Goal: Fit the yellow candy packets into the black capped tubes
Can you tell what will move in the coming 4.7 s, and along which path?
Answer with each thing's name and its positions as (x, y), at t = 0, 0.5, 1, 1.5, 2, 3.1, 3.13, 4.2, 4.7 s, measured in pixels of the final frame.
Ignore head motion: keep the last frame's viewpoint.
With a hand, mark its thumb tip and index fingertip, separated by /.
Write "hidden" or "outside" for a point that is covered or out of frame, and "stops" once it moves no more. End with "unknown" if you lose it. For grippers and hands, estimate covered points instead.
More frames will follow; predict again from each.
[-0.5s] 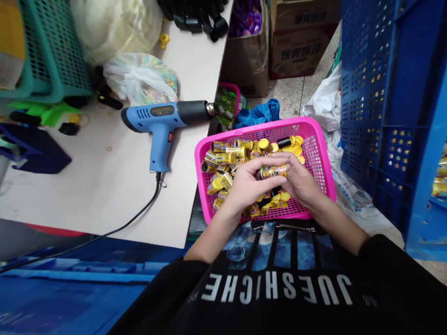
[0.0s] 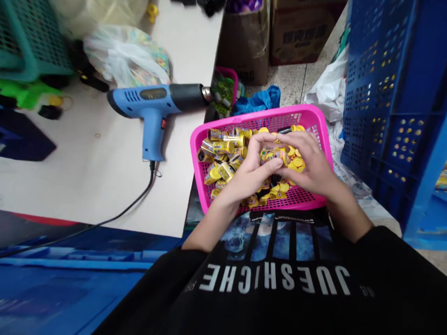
yellow printed candy packet sleeve: hidden hidden (283, 203) (281, 169) (243, 130) (250, 138) (251, 139) (265, 146) (269, 147)
black tube with yellow cap: hidden hidden hidden hidden hidden (281, 141) (282, 140) (281, 147) (281, 150)
right hand: (277, 171)/(275, 142) (274, 188)/(276, 187) (286, 213)/(289, 211) (282, 159)/(280, 162) (269, 182)/(270, 177) (277, 158)/(282, 146) (277, 156)/(282, 143) (283, 149)/(277, 140) (282, 150)/(277, 145)

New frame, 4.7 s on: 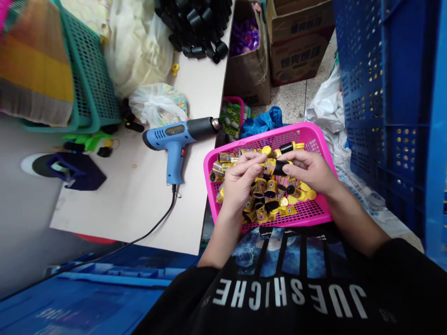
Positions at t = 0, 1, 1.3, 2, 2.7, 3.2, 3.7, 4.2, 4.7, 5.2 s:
yellow printed candy packet sleeve: (268, 167) (276, 180) (281, 180) hidden hidden hidden hidden hidden hidden hidden
black tube with yellow cap: (281, 167) (281, 180) (286, 180) hidden hidden hidden hidden hidden hidden hidden
black plastic tube: hidden hidden hidden hidden hidden hidden hidden (284, 187) (312, 198) (312, 198)
left hand: (261, 165)/(263, 157) (286, 189)/(284, 171) (285, 182)/(279, 156) (258, 164)/(262, 157) (257, 168)/(264, 164) (259, 173)/(263, 168) (253, 170)/(259, 167) (258, 175)/(262, 172) (252, 170)/(255, 169) (264, 191)/(266, 194)
right hand: (280, 169)/(277, 162) (292, 165)/(270, 165) (288, 186)/(282, 168) (285, 161)/(280, 146) (274, 211)/(270, 204) (299, 194)/(293, 182) (281, 189)/(282, 188) (281, 193)/(280, 185) (258, 204)/(258, 206) (283, 194)/(279, 180)

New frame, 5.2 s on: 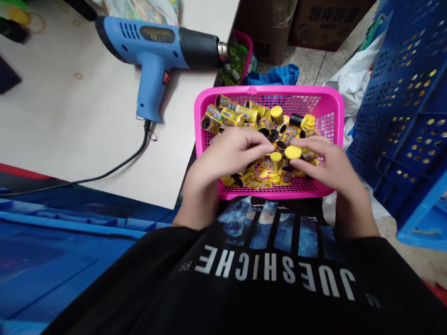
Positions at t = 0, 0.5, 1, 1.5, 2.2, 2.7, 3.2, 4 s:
black tube with yellow cap: (292, 155) (322, 145) (320, 156) (309, 147) (317, 130) (297, 140) (300, 147) hidden
yellow printed candy packet sleeve: hidden hidden (289, 147) (287, 141) (290, 137) (287, 141) (292, 146) hidden
left hand: (276, 150)/(273, 156) (285, 199)/(282, 190) (288, 145)/(274, 138) (294, 149)/(288, 119) (287, 131)/(281, 132) (294, 133)/(292, 130) (311, 156)/(306, 139) (257, 111)/(259, 105)
right hand: (290, 161)/(288, 146) (319, 151)/(323, 135) (324, 144)/(311, 144) (291, 138)/(295, 146) (327, 132)/(321, 118) (297, 150)/(301, 133) (315, 136)/(283, 131) (299, 143)/(298, 136)

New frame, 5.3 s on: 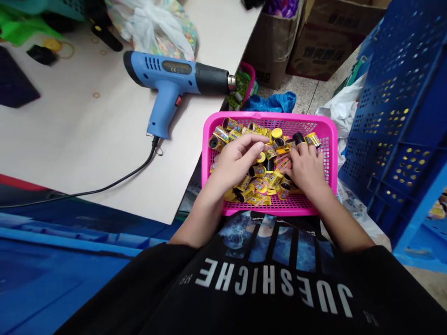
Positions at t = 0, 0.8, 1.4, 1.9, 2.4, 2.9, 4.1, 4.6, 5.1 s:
yellow printed candy packet sleeve: hidden (293, 156) (284, 155) (259, 141) (254, 139) (271, 149) (286, 162) hidden hidden
black tube with yellow cap: hidden hidden hidden hidden (272, 168) (292, 152) (290, 162) hidden hidden
left hand: (267, 143)/(270, 142) (294, 162)/(287, 144) (283, 149)/(276, 139) (258, 138)/(252, 125) (252, 136)/(251, 132) (270, 144)/(269, 141) (294, 168)/(293, 155) (281, 145)/(281, 124) (276, 180)/(274, 176)
right hand: (286, 162)/(290, 156) (300, 147)/(300, 156) (286, 157)/(290, 141) (276, 156)/(277, 159) (270, 174)/(273, 165) (296, 156)/(293, 146) (310, 149)/(288, 147) (291, 139)/(300, 141) (298, 147)/(300, 140)

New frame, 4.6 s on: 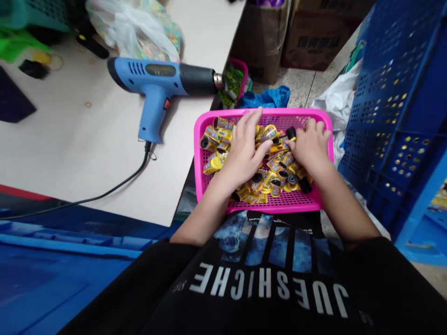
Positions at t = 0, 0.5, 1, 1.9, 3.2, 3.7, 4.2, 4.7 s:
black tube with yellow cap: hidden (293, 140) (306, 140) hidden hidden hidden hidden hidden
black tube with yellow cap: hidden hidden hidden hidden (319, 170) (302, 174) (296, 172) (295, 154)
yellow printed candy packet sleeve: hidden hidden hidden hidden (273, 175) (282, 161) (275, 158) (275, 158)
left hand: (271, 145)/(271, 123) (271, 180)/(270, 176) (261, 174)/(265, 172) (243, 157)/(247, 156) (276, 167)/(272, 171) (282, 161)/(273, 149) (274, 156)/(266, 144) (272, 151)/(271, 151)
right hand: (285, 137)/(294, 138) (292, 145)/(294, 137) (303, 147)/(304, 131) (249, 180)/(246, 178) (316, 153)/(311, 153) (283, 162)/(290, 171) (297, 151)/(288, 148) (302, 155)/(298, 144)

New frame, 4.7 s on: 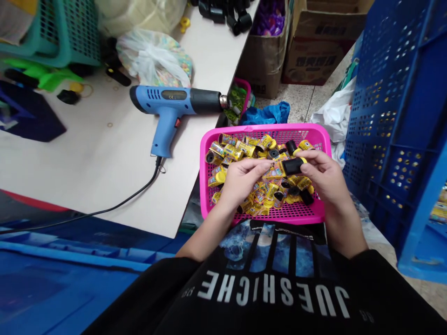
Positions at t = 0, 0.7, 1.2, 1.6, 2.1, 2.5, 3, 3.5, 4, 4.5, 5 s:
black tube with yellow cap: (293, 166) (285, 181) (280, 179) hidden hidden hidden hidden hidden hidden hidden hidden
yellow printed candy packet sleeve: (275, 169) (278, 181) (273, 178) hidden hidden hidden hidden hidden hidden hidden hidden
black tube with yellow cap: hidden hidden hidden hidden (292, 176) (312, 163) (304, 175) (301, 160) (284, 167) (285, 169) (286, 171)
yellow printed candy packet sleeve: hidden hidden hidden hidden hidden hidden (284, 166) (279, 162) (274, 168) (278, 169) (279, 171)
left hand: (272, 163)/(271, 163) (293, 191)/(290, 174) (285, 180)/(281, 153) (228, 146)/(234, 138) (255, 161)/(258, 163) (278, 162)/(276, 160) (289, 172)/(282, 152) (277, 161)/(274, 157) (284, 166)/(282, 158) (293, 176)/(288, 163) (294, 179)/(290, 164)
right hand: (299, 166)/(297, 156) (297, 166)/(272, 166) (283, 187)/(281, 163) (260, 182)/(258, 183) (286, 184)/(289, 172) (312, 165)/(312, 155) (286, 167)/(289, 172) (310, 161)/(305, 148) (287, 174)/(293, 152) (297, 156)/(276, 155) (297, 162)/(281, 158)

